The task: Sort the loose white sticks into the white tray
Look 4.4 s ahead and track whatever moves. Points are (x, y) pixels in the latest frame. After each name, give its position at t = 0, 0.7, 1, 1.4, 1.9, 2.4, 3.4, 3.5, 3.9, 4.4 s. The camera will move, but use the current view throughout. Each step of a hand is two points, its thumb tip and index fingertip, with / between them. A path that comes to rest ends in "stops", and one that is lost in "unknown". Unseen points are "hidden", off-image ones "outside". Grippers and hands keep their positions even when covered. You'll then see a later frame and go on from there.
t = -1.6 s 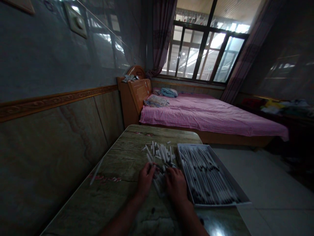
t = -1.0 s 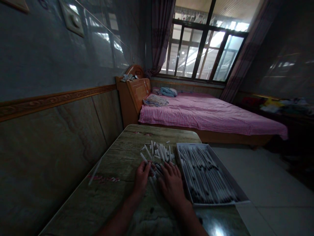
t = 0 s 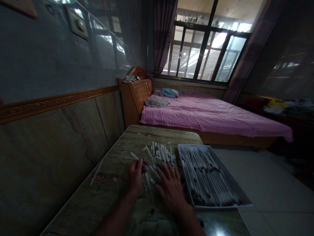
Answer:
pile of white sticks: (162, 167) (163, 166) (163, 164) (159, 162) (160, 162) (160, 162) (156, 171) stops
right hand: (157, 185)/(157, 169) (158, 183)/(157, 169) (158, 174)/(160, 163) (156, 156)/(159, 148) (162, 160)/(159, 157) (162, 167)/(161, 162) (155, 194)/(156, 178) (158, 191)/(160, 176) (159, 192)/(159, 178) (170, 191)/(165, 179)

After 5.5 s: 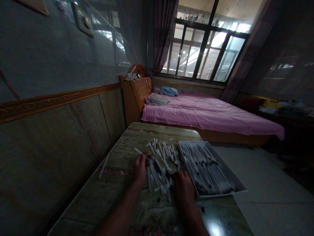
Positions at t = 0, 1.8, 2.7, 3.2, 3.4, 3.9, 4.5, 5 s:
white stick: (142, 155) (140, 154) (141, 155) (142, 154) (142, 155) (144, 155) (146, 154) (152, 154)
left hand: (146, 154)/(147, 154) (146, 153)/(145, 154) (144, 152)/(143, 154) (146, 153)/(145, 155) (147, 153)/(145, 155) (148, 152)/(147, 155) (150, 153)/(149, 155) (156, 155)/(156, 158)
right hand: (179, 176)/(175, 177) (160, 169)/(159, 169) (163, 170)/(160, 172) (163, 171)/(159, 172) (164, 171)/(160, 172) (164, 171)/(160, 173) (163, 171)/(159, 172) (164, 168)/(160, 169)

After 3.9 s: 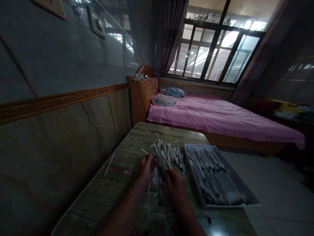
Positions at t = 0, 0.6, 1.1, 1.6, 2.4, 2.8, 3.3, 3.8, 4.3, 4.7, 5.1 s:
white stick: (149, 155) (150, 154) (156, 155) (150, 154) hidden hidden hidden hidden hidden hidden hidden
left hand: (153, 153)/(152, 155) (155, 154)/(154, 156) (161, 157)/(161, 160) (151, 154)/(152, 155) (150, 156)/(151, 154) (150, 156)/(152, 154) (151, 157)/(152, 155) (149, 156)/(150, 154) (150, 156)/(151, 155) (152, 158)/(154, 156) (153, 157)/(154, 155)
right hand: (168, 174)/(164, 175) (168, 174)/(164, 175) (168, 170)/(164, 171) (172, 175)/(167, 172) (174, 179)/(169, 177) (174, 179)/(169, 178) (174, 178)/(169, 176) (174, 179)/(168, 176) (172, 178)/(168, 174) (174, 177)/(170, 177) (177, 180)/(170, 177)

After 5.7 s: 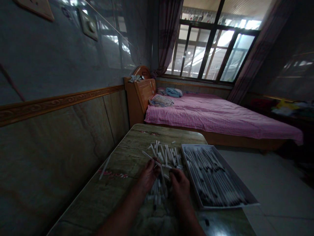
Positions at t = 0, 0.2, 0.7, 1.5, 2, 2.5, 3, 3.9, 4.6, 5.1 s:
white stick: (152, 159) (155, 161) (158, 164) (159, 165) stops
left hand: (156, 159)/(155, 159) (161, 163)/(159, 162) (164, 167)/(162, 165) (167, 169)/(165, 169) stops
right hand: (171, 174)/(170, 171) (170, 173)/(169, 171) (171, 172)/(170, 170) (172, 175)/(168, 179) (173, 173)/(169, 182) (171, 173)/(168, 180) (169, 174)/(166, 182) stops

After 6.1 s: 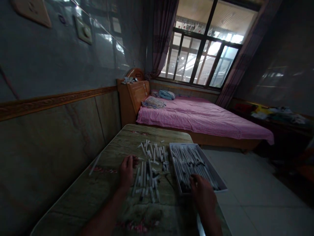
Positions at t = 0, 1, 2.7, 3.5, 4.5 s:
left hand: (133, 155)/(135, 157) (133, 185)/(133, 183) unknown
right hand: (190, 179)/(189, 179) (166, 191)/(161, 190) (163, 172)/(159, 164) (165, 182)/(160, 178) (156, 189)/(154, 189)

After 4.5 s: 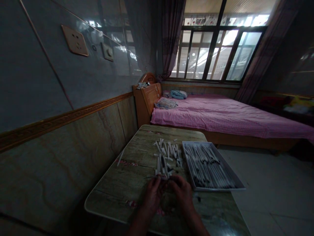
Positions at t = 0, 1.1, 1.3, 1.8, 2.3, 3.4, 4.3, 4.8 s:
white stick: hidden (159, 179) (161, 180) (162, 180) (162, 180) (197, 164) (189, 152) hidden
right hand: (170, 180)/(168, 180) (173, 182)/(172, 187) (173, 181)/(173, 188) (173, 184)/(172, 191) (171, 186)/(171, 192) (201, 168)/(202, 170) (191, 150)/(190, 152) (168, 167)/(168, 166)

